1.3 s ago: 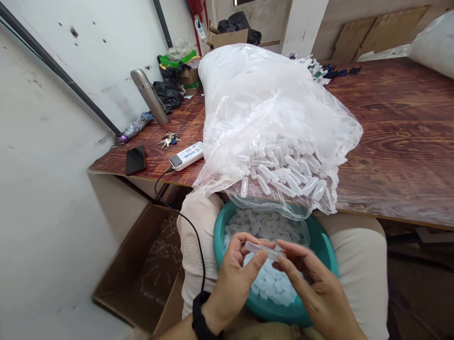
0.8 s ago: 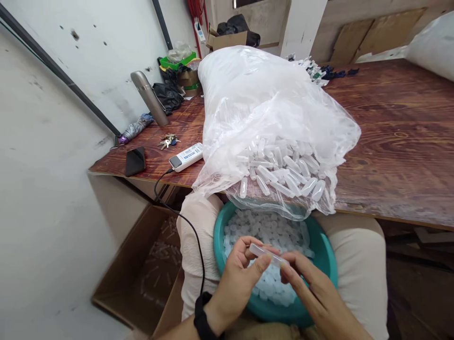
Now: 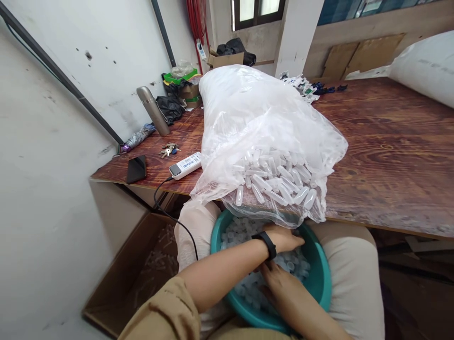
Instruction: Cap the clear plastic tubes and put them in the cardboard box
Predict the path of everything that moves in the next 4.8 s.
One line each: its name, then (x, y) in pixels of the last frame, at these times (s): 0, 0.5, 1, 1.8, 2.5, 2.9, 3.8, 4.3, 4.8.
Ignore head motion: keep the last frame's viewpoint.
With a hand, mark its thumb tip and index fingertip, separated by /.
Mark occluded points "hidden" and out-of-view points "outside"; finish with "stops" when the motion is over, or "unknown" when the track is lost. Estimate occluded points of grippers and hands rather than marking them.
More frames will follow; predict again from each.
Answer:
clear plastic tube: hidden hidden (253, 245) (246, 264) (249, 274) (252, 278) (254, 240) (238, 237) (140, 235)
clear plastic tube: hidden hidden (261, 247) (261, 266) (268, 276) (270, 280) (255, 241) (244, 234) (142, 231)
left hand: (305, 242)/(297, 240) (286, 246)/(288, 239) (264, 249)/(263, 242) (264, 269)/(266, 261) (273, 284)/(270, 273) (271, 291)/(272, 276) (251, 242)/(254, 237) (242, 236)/(252, 232) (155, 227)/(140, 222)
right hand: (270, 285)/(252, 266) (278, 294)/(253, 277) (273, 264)/(263, 257) (275, 271)/(267, 260) (282, 281)/(274, 267) (279, 280)/(277, 285) (270, 266)/(261, 256) (278, 272)/(267, 262) (292, 209)/(283, 201)

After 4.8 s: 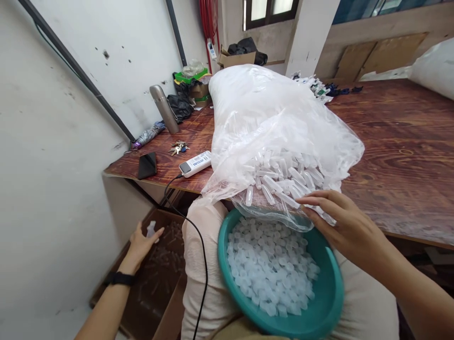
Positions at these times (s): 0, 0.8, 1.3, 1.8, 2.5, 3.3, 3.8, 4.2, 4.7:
handful of clear plastic tubes: (278, 192) (270, 193) (271, 243) (279, 251) hidden hidden hidden hidden hidden
clear plastic tube: hidden hidden hidden hidden (268, 265) (270, 259) (267, 258) (264, 251) (259, 242)
left hand: (164, 223)/(150, 217) (268, 190)/(269, 180) (267, 241)/(275, 237) (274, 264)/(272, 258) (280, 272)/(274, 264) (271, 252)/(264, 253) (273, 251)/(268, 252) (280, 243)/(274, 234) (274, 247)/(272, 238)
right hand: (308, 211)/(296, 202) (269, 206)/(265, 197) (289, 264)/(279, 262) (282, 291)/(267, 285) (288, 268)/(281, 256) (289, 259)/(279, 257) (280, 269)/(278, 291) (279, 296)/(264, 280) (280, 266)/(274, 263)

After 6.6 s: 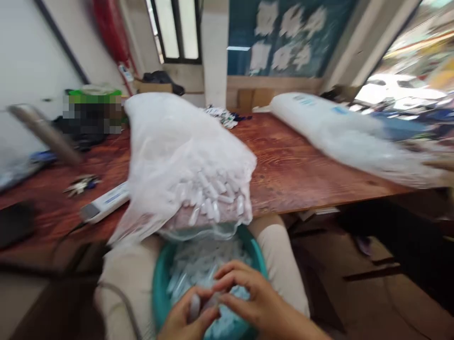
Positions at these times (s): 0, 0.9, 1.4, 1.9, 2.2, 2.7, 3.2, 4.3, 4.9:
clear plastic tube: (194, 306) (199, 313) (204, 320) (205, 316) (202, 275) (198, 263) (177, 292) (175, 287) (180, 277)
clear plastic tube: (211, 302) (216, 302) (220, 312) (218, 309) (211, 284) (203, 255) (175, 279) (174, 273) (181, 265)
clear plastic tube: hidden hidden hidden hidden hidden (211, 274) (200, 281) (198, 278) (201, 271)
left hand: (220, 306)/(216, 305) (215, 313)/(214, 298) (219, 320)/(218, 301) (221, 318)/(218, 301) (205, 283)/(202, 271) (211, 264)/(207, 262) (194, 275)/(191, 274) (190, 266)/(191, 264) (197, 262)/(199, 259)
right hand: (218, 300)/(212, 296) (223, 303)/(216, 288) (230, 319)/(222, 312) (229, 324)/(221, 321) (224, 308)/(221, 305) (223, 295)/(213, 297) (212, 288)/(209, 273) unknown

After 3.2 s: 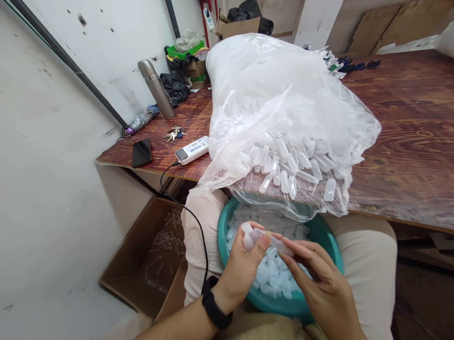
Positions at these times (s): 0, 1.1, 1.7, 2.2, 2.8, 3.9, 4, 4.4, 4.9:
clear plastic tube: (248, 240) (246, 235) (250, 229) (251, 229) (251, 229) (245, 248) (248, 254) (247, 252) (259, 221)
clear plastic tube: (247, 229) (246, 223) (252, 220) (255, 221) (259, 223) (242, 233) (245, 237) (245, 236) (263, 214)
clear plastic tube: (271, 242) (269, 238) (271, 234) (264, 230) (264, 231) (253, 246) (257, 252) (256, 250) (262, 237)
clear plastic tube: hidden hidden hidden hidden (274, 235) (270, 245) (271, 247) (272, 250) (274, 238)
left hand: (269, 235)/(261, 232) (265, 225)/(260, 223) (273, 225)/(269, 222) (266, 235)/(261, 233) (280, 235)/(277, 231) (275, 242)/(259, 236) (278, 247)/(261, 240) (279, 249)/(263, 241) (273, 229)/(269, 223)

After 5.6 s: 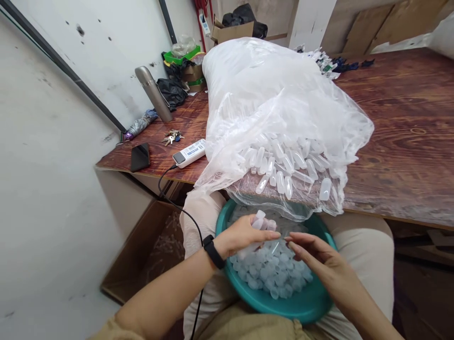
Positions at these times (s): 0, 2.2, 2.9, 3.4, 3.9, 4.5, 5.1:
left hand: (284, 234)/(273, 232) (143, 252)/(140, 246) (137, 219)/(135, 212) (256, 231)/(257, 227) (254, 218)/(258, 214) (255, 242)/(258, 231) (255, 247)/(259, 246)

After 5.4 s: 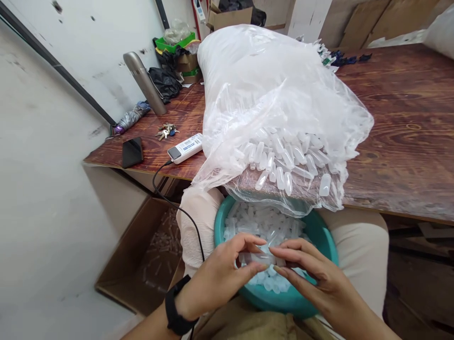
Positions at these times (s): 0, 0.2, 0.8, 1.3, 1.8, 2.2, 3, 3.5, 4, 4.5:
clear plastic tube: (257, 257) (260, 265) (264, 267) (254, 225) (252, 220) (247, 231) (237, 239) (235, 235) (239, 238) (241, 242)
clear plastic tube: hidden hidden hidden hidden (262, 229) (262, 241) (259, 243) (259, 239) (262, 241) (264, 244)
left hand: (265, 266)/(265, 245) (268, 273)/(270, 254) (265, 277)/(270, 255) (251, 234)/(254, 226) (265, 225)/(263, 222) (261, 231)/(261, 225) (251, 235)/(249, 231) (247, 228)/(246, 226) (255, 236)/(253, 232) (259, 238)/(258, 235)
right hand: (280, 266)/(267, 251) (280, 272)/(266, 259) (275, 274)/(283, 292) (265, 258)/(258, 250) (273, 243)/(264, 232) (266, 252)/(263, 226) (275, 254)/(271, 242) (279, 252)/(277, 242) (277, 250)/(279, 239) (281, 244)/(273, 238)

